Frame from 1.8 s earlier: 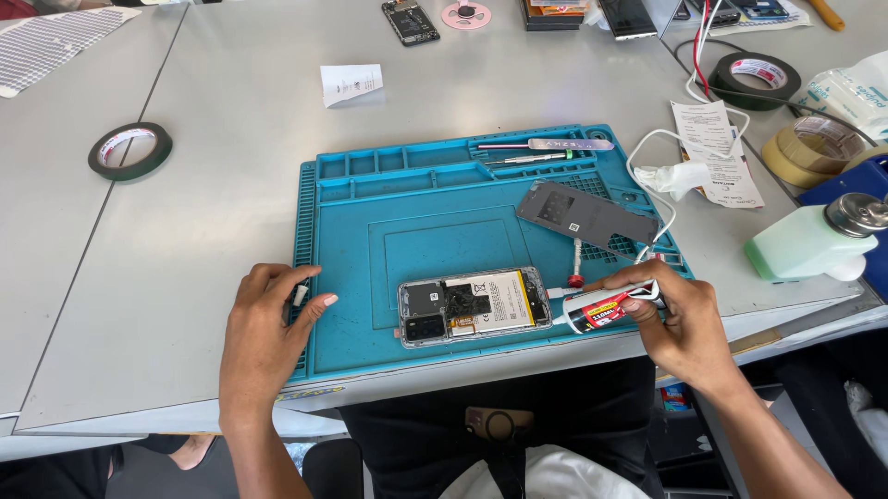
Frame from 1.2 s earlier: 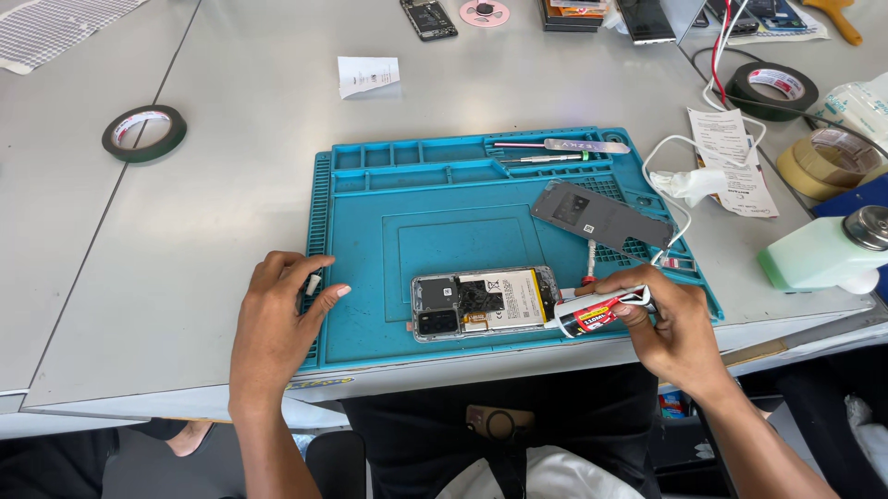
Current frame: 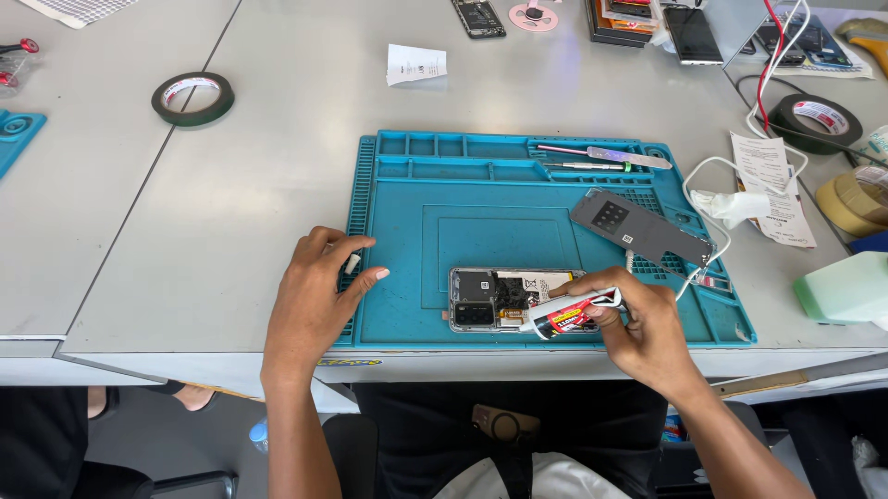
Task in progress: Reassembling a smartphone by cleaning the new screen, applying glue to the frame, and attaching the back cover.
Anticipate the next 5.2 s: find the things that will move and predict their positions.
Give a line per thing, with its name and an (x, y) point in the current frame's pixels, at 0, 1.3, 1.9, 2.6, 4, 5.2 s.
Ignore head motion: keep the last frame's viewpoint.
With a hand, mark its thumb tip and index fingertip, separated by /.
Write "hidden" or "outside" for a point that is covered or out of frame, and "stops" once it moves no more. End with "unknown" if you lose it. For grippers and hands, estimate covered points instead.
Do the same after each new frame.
red and white B-7000 glue tube: (566, 315) (498, 308) (494, 292) (492, 286) (488, 253) (550, 255)
right hand: (586, 301)/(572, 291) (514, 297)/(501, 288) (510, 281)/(497, 271) (508, 274)/(491, 266) (505, 241)/(490, 232) (566, 245)/(553, 238)

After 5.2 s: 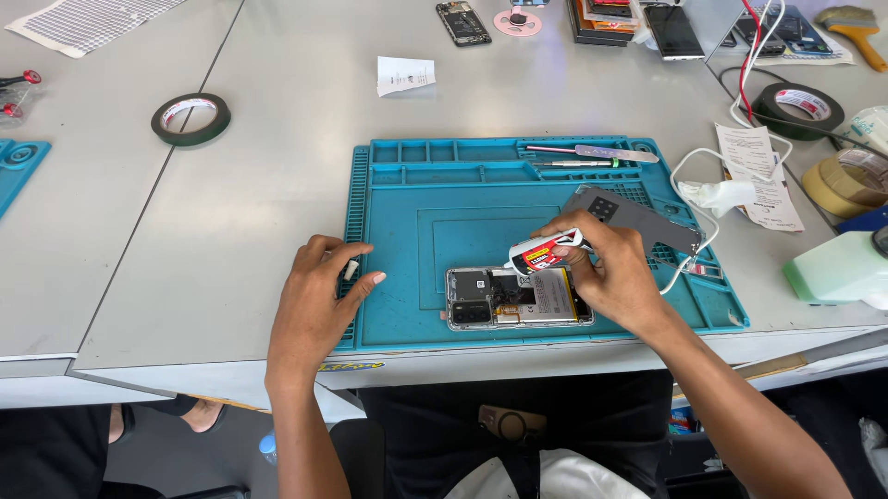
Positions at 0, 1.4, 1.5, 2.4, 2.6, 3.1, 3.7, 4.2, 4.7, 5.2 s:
red and white B-7000 glue tube: (542, 252) (635, 256) (640, 256) (375, 300) (221, 308) (238, 307) (263, 312) (267, 310) (268, 310) (266, 262)
small white glue cap: (351, 270) (351, 270) (351, 270) (350, 273) (350, 273) (333, 234) (326, 230) (318, 232) (300, 265) (278, 212)
left hand: (378, 274)/(373, 250) (382, 271)/(375, 248) (382, 271)/(375, 248) (362, 302)/(371, 244) (279, 282)/(238, 256) (312, 282)/(287, 274) (340, 286)/(320, 275) (340, 283)/(323, 276) (340, 286)/(322, 277) (295, 270)/(261, 228)
right hand: (557, 242)/(544, 236) (640, 242)/(630, 231) (647, 244)/(636, 231) (434, 373)/(421, 327) (355, 270)/(348, 274) (331, 244)/(300, 243) (298, 243)/(284, 223) (298, 241)/(284, 223) (306, 263)/(275, 254) (522, 215)/(508, 185)

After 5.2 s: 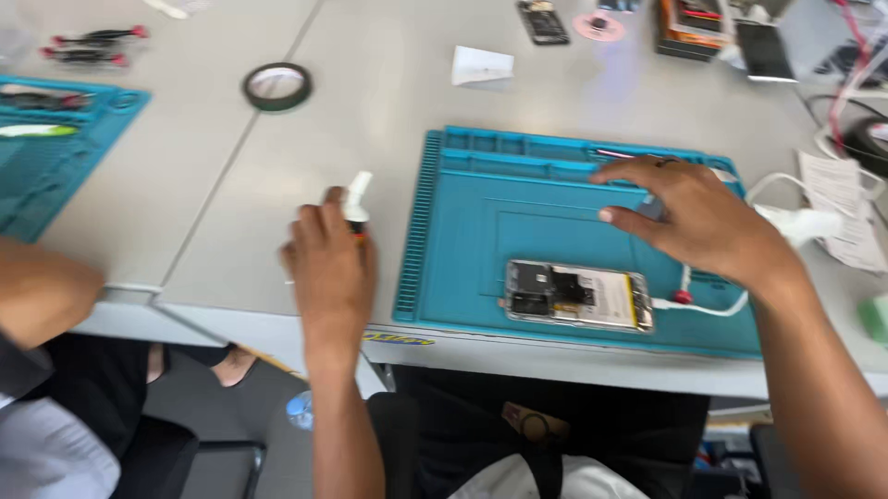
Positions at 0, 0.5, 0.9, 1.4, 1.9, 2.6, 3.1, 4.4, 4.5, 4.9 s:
red and white B-7000 glue tube: (352, 226) (352, 234) (341, 243) stops
small white glue cap: (362, 182) (378, 197) stops
gray phone back cover: (655, 211) (693, 218) (610, 295) (492, 199) (541, 236) (619, 247) (579, 290) stops
small screwdriver with red top: (684, 283) (684, 283) (682, 279) (679, 274) (638, 160) (655, 164) stops
left hand: (369, 238)/(345, 194) (399, 226)/(362, 184) (591, 334)/(588, 250) (482, 253)/(482, 250) (505, 270)/(461, 247) (589, 309)/(597, 318) (449, 291)/(413, 264) (534, 294)/(538, 270) (536, 307)/(541, 278) (530, 319)/(529, 297)
right hand: (604, 213)/(591, 183) (677, 260)/(675, 198) (610, 343)/(631, 293) (696, 271)/(665, 266) (653, 164)/(650, 155) (639, 271)/(650, 230) (591, 338)/(562, 307) (590, 338)/(560, 305) (590, 339)/(561, 308) (583, 322)/(562, 309)

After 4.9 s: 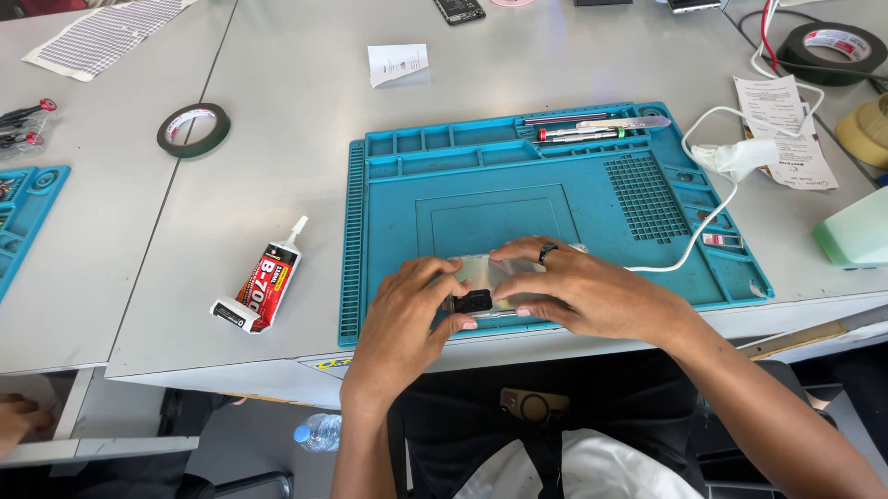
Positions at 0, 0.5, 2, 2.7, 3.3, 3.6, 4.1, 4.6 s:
left hand: (469, 321)/(465, 298) (468, 321)/(462, 312) (497, 317)/(476, 292) (493, 326)/(467, 267) (490, 327)/(465, 262) (490, 326)/(469, 256) (493, 321)/(472, 258) (496, 323)/(480, 259)
right hand: (521, 314)/(499, 304) (510, 320)/(508, 315) (572, 316)/(543, 283) (570, 315)/(548, 285) (570, 315)/(548, 287) (571, 314)/(548, 286) (567, 312)/(546, 284) (591, 275)/(584, 247)

